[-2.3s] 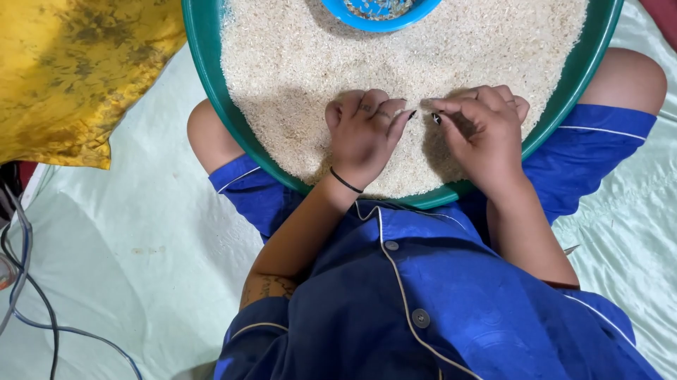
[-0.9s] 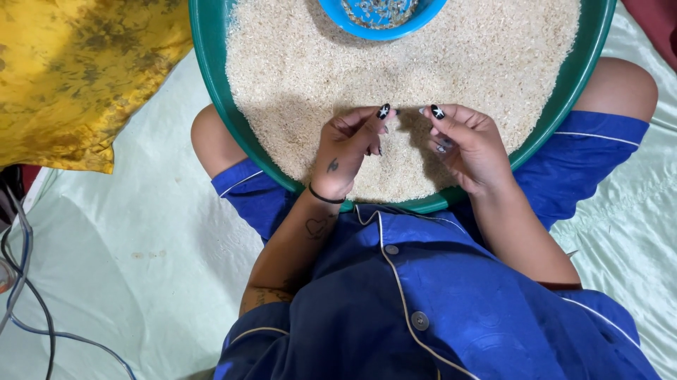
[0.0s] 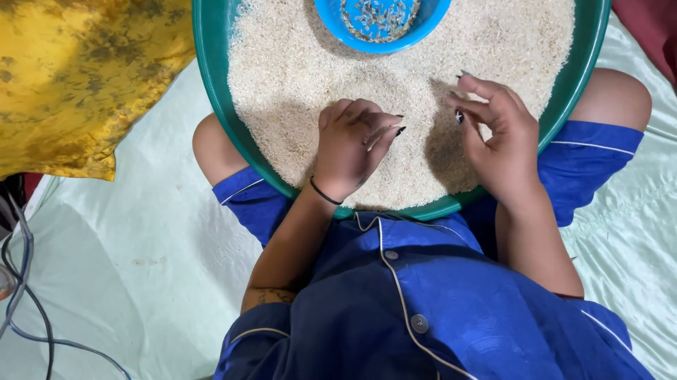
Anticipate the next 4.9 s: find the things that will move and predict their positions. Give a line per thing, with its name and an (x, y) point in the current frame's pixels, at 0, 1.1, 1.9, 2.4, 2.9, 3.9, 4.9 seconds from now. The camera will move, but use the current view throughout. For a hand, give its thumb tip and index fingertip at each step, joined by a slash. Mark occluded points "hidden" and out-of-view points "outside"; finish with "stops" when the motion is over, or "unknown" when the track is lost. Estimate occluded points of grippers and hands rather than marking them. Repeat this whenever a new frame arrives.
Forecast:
white rice grains: (400, 91) (399, 107) (395, 97) stops
left hand: (393, 129)/(397, 120) (400, 140)/(385, 100) (377, 149)/(372, 138) (378, 137)/(378, 136) (375, 137)/(372, 134) (368, 131)/(373, 137) (375, 124)/(367, 122)
right hand: (473, 115)/(471, 78) (398, 145)/(412, 96) (439, 115)/(452, 133) (400, 143)/(401, 137) (422, 127)/(413, 125) (393, 137)/(388, 131) (420, 126)/(418, 118)

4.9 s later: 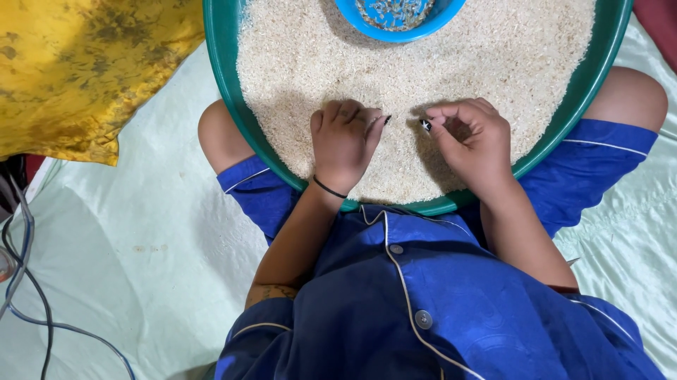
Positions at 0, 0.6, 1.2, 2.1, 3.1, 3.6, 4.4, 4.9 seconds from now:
white rice grains: (407, 89) (407, 89) (407, 89) (407, 89) (407, 89) (407, 89) (407, 89) (394, 96)
left hand: (383, 116)/(376, 115) (373, 116)/(374, 113) (386, 135)/(381, 122) (367, 134)/(370, 120) (364, 123)/(364, 99) (356, 123)/(361, 102) (373, 123)/(374, 107) (393, 109)/(366, 73)
right hand: (431, 120)/(429, 112) (411, 127)/(414, 112) (458, 101)/(445, 84) (462, 19)/outside (451, 56)/(442, 38) (438, 65)/(436, 58) (467, 8)/outside (390, 126)/(417, 64)

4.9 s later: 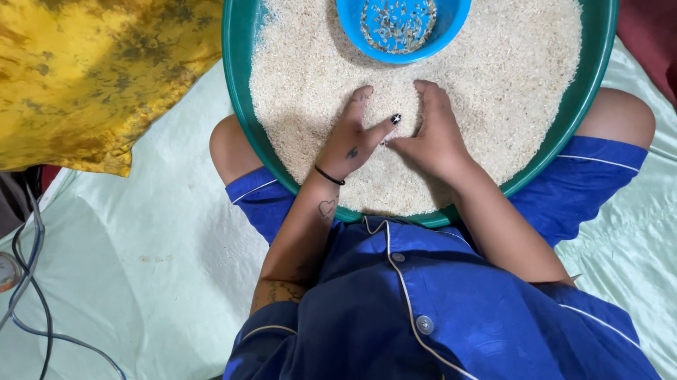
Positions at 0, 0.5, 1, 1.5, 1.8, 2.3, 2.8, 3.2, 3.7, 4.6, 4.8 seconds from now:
white rice grains: (398, 111) (402, 109) (381, 118) (383, 126) (405, 92) (405, 92) (410, 96) (412, 102) (404, 104) (410, 96) (416, 93)
left hand: (396, 123)/(371, 89) (353, 124)/(356, 126) (375, 132)/(387, 93) (372, 139)/(384, 104) (373, 132)/(380, 94) (376, 128)/(378, 108) (398, 98)/(383, 82) (375, 100)/(385, 97) (348, 123)/(348, 101) (387, 124)/(382, 85) (430, 144)/(416, 92)
right hand: (393, 138)/(419, 82) (434, 132)/(443, 102) (428, 120)/(432, 101) (412, 116)/(410, 113) (427, 106)/(424, 103) (434, 101)/(429, 96) (407, 128)/(420, 81) (421, 137)/(425, 101) (453, 101)/(434, 77) (438, 105)/(451, 53) (414, 144)/(424, 85)

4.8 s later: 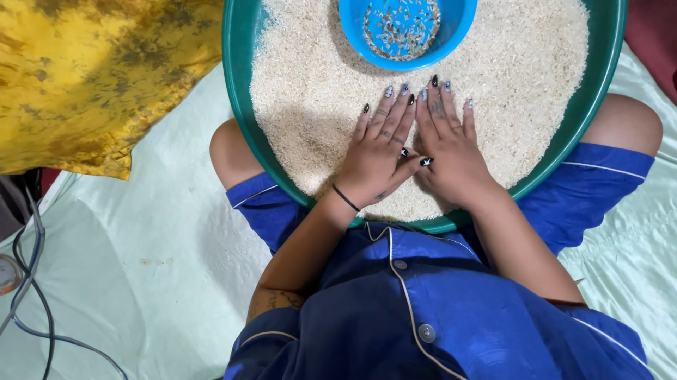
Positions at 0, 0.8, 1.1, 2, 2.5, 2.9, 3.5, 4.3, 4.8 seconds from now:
left hand: (428, 157)/(413, 105) (391, 153)/(389, 136) (390, 153)/(388, 135) (393, 113)/(394, 114) (363, 127)/(369, 114) (376, 135)/(379, 119) (370, 129)/(370, 114) (341, 107)/(369, 108) (369, 120)/(379, 92)
right hand: (411, 158)/(421, 98) (450, 106)/(449, 105) (470, 100)/(456, 89) (444, 122)/(445, 114) (396, 122)/(393, 118) (439, 105)/(428, 98) (461, 112)/(454, 92) (489, 93)/(448, 95) (457, 115)/(452, 81)

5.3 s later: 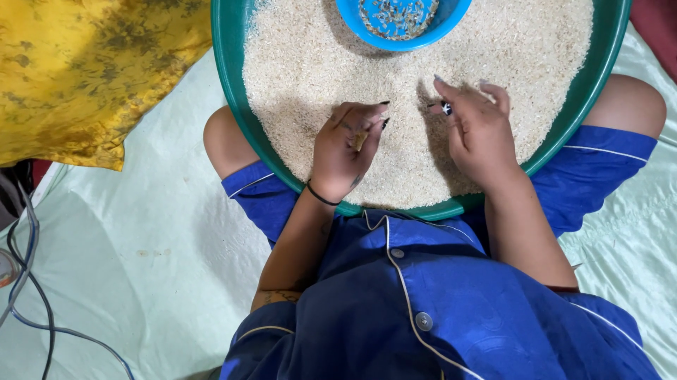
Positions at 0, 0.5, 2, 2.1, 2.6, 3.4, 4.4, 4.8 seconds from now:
left hand: (378, 122)/(385, 109) (385, 135)/(383, 137) (379, 117)/(385, 118) (380, 121)/(384, 118) (384, 96)/(391, 95) (375, 118)/(352, 84) (378, 119)/(371, 79) (389, 161)/(395, 131)
right hand: (450, 107)/(432, 91) (429, 128)/(427, 118) (443, 105)/(440, 111) (450, 80)/(448, 80) (447, 100)/(445, 87) (448, 73)/(459, 40) (455, 115)/(450, 83) (382, 184)/(380, 146)

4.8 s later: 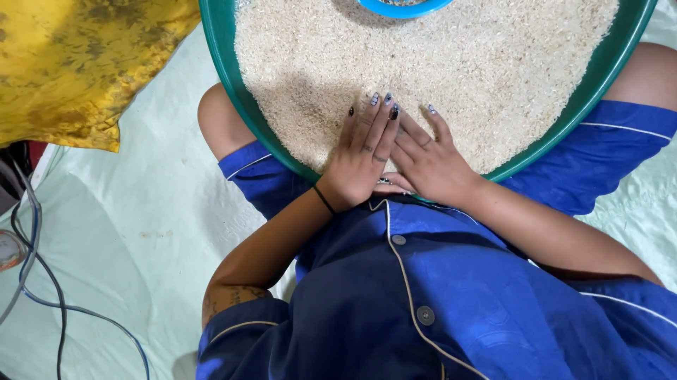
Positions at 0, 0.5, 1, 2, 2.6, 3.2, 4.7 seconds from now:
left hand: (391, 151)/(397, 120) (356, 92)/(377, 63) (344, 122)/(324, 66) (389, 201)/(423, 193) (406, 130)/(421, 129) (373, 112)/(376, 83) (378, 143)/(381, 132)
right hand: (382, 176)/(381, 136) (429, 104)/(418, 59) (381, 191)/(352, 192) (428, 115)/(413, 104) (443, 137)/(420, 116) (411, 146)/(384, 139) (443, 157)/(440, 144)

